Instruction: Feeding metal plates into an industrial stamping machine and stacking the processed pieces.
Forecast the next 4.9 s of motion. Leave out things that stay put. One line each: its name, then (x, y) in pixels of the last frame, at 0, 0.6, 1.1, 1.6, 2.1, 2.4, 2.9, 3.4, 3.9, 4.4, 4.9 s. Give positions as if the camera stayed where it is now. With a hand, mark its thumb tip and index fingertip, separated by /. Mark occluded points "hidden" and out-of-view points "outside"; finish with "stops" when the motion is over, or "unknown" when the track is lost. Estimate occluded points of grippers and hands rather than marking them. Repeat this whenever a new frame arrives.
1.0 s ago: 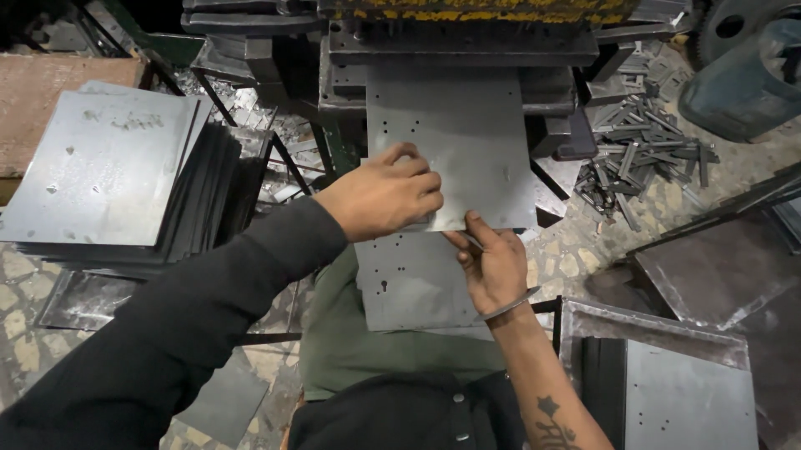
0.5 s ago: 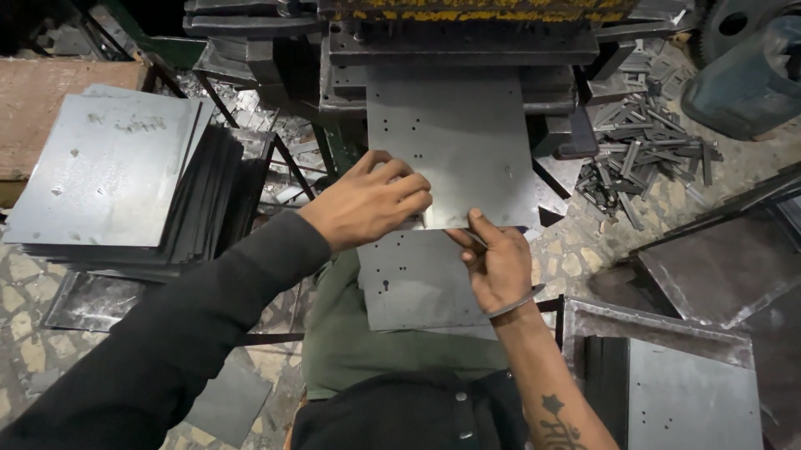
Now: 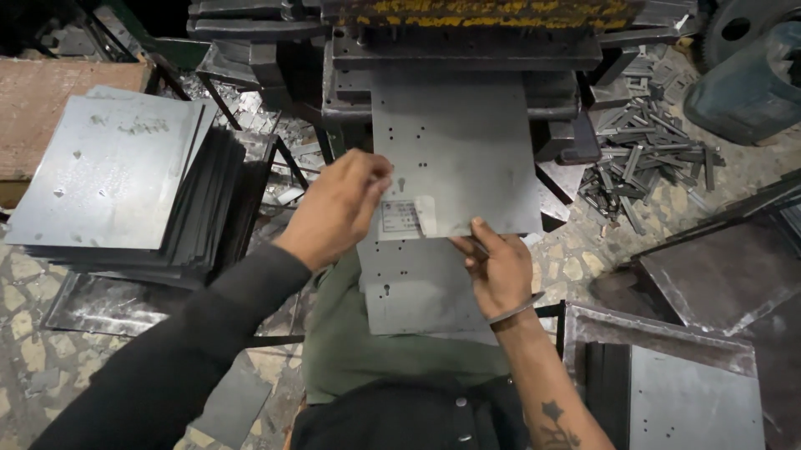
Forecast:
punched gray metal plate: (453, 153) (449, 156) (451, 155) (450, 155) (449, 154) (447, 153) (442, 152) (440, 153) (432, 152) (452, 152) (480, 151)
small paper label: (402, 216) (408, 211) (399, 212) (392, 209) (383, 211) (374, 210) (354, 213) (343, 214) (326, 213) (181, 186) (293, 161)
left hand: (390, 195)/(388, 183) (412, 207)/(401, 210) (400, 207)/(394, 214) (386, 206)/(387, 214) (375, 205)/(373, 212) (361, 208)/(361, 217) (338, 211)/(339, 220) (323, 213)/(326, 220) (303, 211)/(305, 222) (192, 190)/(203, 191) (284, 154)/(290, 161)
right hand: (481, 219)/(477, 233) (472, 220)/(470, 231) (473, 220)/(475, 232) (474, 219)/(478, 234) (470, 217)/(476, 233) (468, 217)/(477, 235) (462, 217)/(470, 233) (459, 216)/(465, 231) (452, 215)/(457, 227) (469, 213)/(467, 219) (498, 217)/(496, 221)

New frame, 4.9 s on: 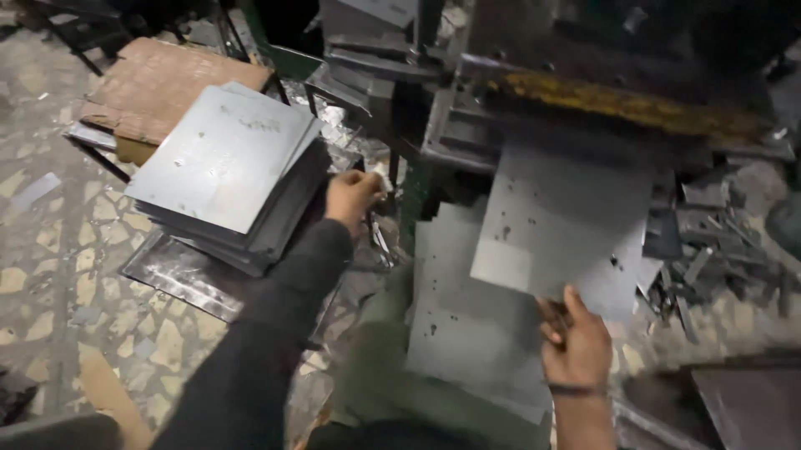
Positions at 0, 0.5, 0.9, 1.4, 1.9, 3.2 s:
punched gray metal plate: (567, 222) (574, 233) (571, 232) (569, 230) (533, 309) (500, 309)
small paper label: (380, 185) (375, 157) (374, 159) hidden hidden hidden
blank gray metal plate: (223, 157) (223, 157) (223, 157) (223, 157) (223, 157) (405, 188)
left hand: (375, 177)/(377, 184) (397, 160)/(390, 165) (404, 155)/(399, 161) (410, 154)/(411, 148) (288, 131)/(280, 121) (341, 209)/(350, 205)
right hand: (572, 292)/(569, 296) (577, 300)/(572, 299) (576, 302)/(569, 302) (572, 300)/(566, 300) (547, 395)/(544, 384) (476, 323)/(465, 300)

